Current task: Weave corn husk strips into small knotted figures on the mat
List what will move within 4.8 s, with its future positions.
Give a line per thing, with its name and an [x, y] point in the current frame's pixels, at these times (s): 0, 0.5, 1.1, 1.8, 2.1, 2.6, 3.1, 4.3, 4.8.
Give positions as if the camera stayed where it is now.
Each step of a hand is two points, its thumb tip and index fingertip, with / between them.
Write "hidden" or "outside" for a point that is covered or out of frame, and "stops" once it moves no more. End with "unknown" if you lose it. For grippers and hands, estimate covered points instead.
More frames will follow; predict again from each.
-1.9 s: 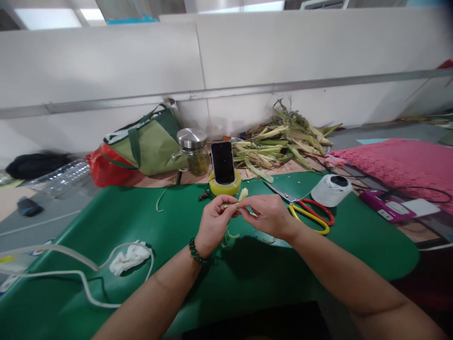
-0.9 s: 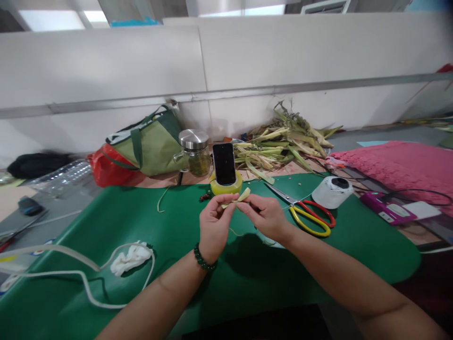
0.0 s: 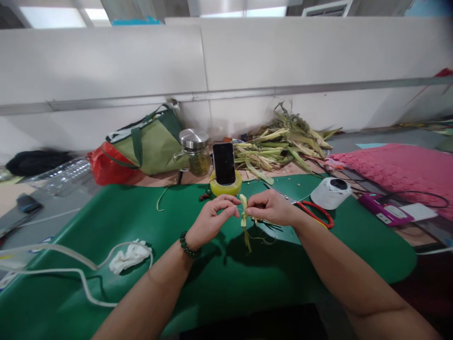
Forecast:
knotted pale green corn husk figure: [244, 221] [242, 219] [245, 220] [253, 222] [251, 233] [251, 227] stops
left hand: [239, 207]/[239, 220] [240, 200]/[242, 208] [241, 206]/[237, 217] [244, 212]/[239, 215] [242, 216]/[241, 218] [243, 213]/[241, 216] [244, 214]/[241, 216] [244, 213]/[241, 216] [247, 214]/[237, 219]
right hand: [245, 211]/[254, 217] [244, 211]/[252, 218] [242, 210]/[249, 216] [249, 203]/[251, 209] [239, 214]/[242, 220] [245, 210]/[241, 211] [246, 212]/[243, 214] [250, 214]/[250, 219] [245, 214]/[237, 213]

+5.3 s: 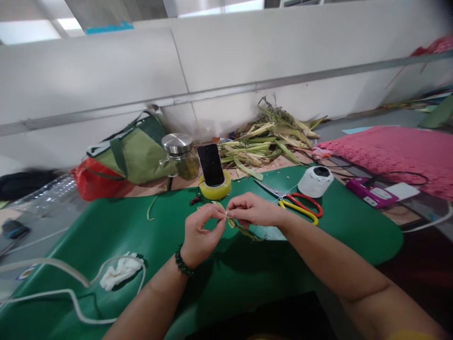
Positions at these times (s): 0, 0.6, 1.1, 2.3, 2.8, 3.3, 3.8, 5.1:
knotted pale green corn husk figure: [236, 224] [237, 218] [234, 224] [230, 230] [228, 220] [229, 220] [230, 225] [235, 221]
right hand: [226, 215]/[231, 222] [229, 206]/[227, 210] [229, 212]/[229, 214] [226, 210]/[222, 215] [224, 207]/[228, 212] [226, 211]/[229, 213] [238, 213]/[236, 213] [226, 206]/[232, 212]

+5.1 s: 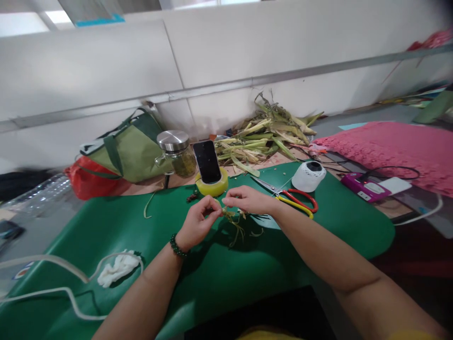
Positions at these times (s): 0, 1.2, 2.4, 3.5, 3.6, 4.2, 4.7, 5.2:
knotted pale green corn husk figure: [231, 217] [220, 219] [218, 212] [216, 216] [217, 218] stops
left hand: [224, 209]/[219, 214] [221, 207]/[221, 210] [220, 203]/[218, 208] [217, 201]/[213, 199] [217, 201]/[212, 198] [217, 203]/[212, 201] [216, 203]/[211, 200] [215, 200]/[209, 198]
right hand: [222, 202]/[229, 209] [226, 209]/[229, 214] [224, 210]/[228, 210] [221, 205]/[221, 208] [219, 205]/[219, 208] [219, 201]/[220, 204] [220, 202]/[220, 204] [219, 205]/[217, 207]

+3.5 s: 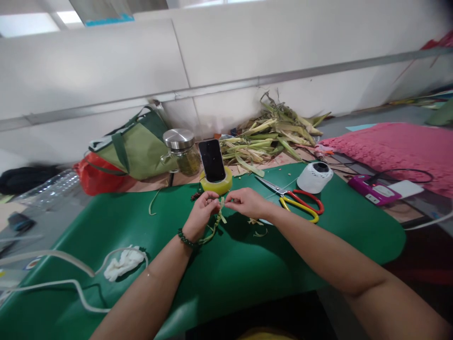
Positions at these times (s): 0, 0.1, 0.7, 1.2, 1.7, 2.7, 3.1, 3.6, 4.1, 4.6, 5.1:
knotted pale green corn husk figure: [220, 214] [221, 217] [223, 219] [220, 221] [221, 220] [216, 215] [226, 211] [227, 218] [227, 217] [231, 215] [232, 216]
left hand: [222, 199]/[217, 198] [222, 199]/[217, 197] [222, 201]/[217, 199] [221, 201]/[216, 198] [220, 199]/[214, 196] [219, 196]/[212, 198] [223, 200]/[220, 199] [226, 206]/[226, 208] [225, 209]/[228, 210] [223, 201]/[222, 206] [223, 202]/[219, 203]

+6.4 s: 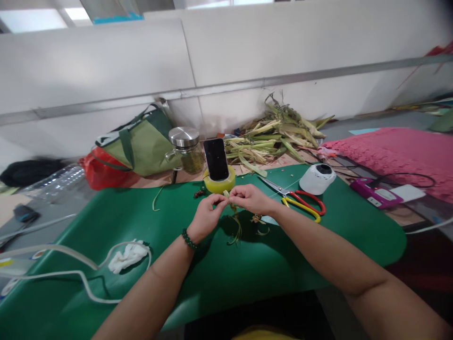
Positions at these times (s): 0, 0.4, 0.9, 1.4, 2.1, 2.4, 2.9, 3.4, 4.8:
left hand: [229, 200]/[229, 205] [229, 201]/[228, 203] [230, 206]/[228, 203] [231, 200]/[232, 206] [230, 201]/[231, 205] [226, 204]/[230, 208] [223, 217]/[223, 223] [233, 207]/[233, 214] [239, 211]/[235, 201]
right hand: [229, 199]/[234, 204] [229, 198]/[234, 204] [230, 198]/[235, 203] [230, 198]/[234, 204] [231, 199]/[235, 204] [232, 199]/[237, 204] [244, 204]/[247, 207] [235, 201]/[238, 204] [230, 194]/[239, 200]

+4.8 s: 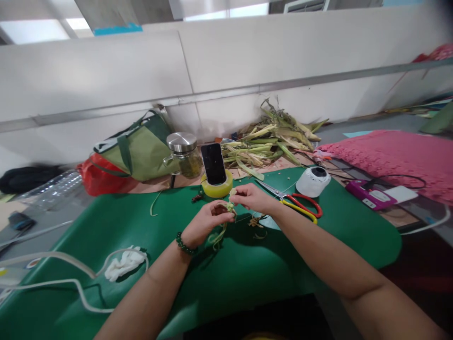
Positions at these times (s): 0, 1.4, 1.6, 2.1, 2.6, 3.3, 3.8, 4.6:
left hand: [236, 216]/[232, 205] [233, 209]/[227, 211] [235, 210]/[231, 213] [236, 210]/[232, 211] [240, 214]/[235, 216] [231, 204]/[229, 205] stops
right hand: [227, 198]/[236, 204] [228, 201]/[232, 203] [229, 200]/[229, 197] [227, 204]/[231, 206] [229, 211]/[234, 210] [230, 203]/[236, 207] [231, 203]/[237, 208] [245, 178]/[242, 182]

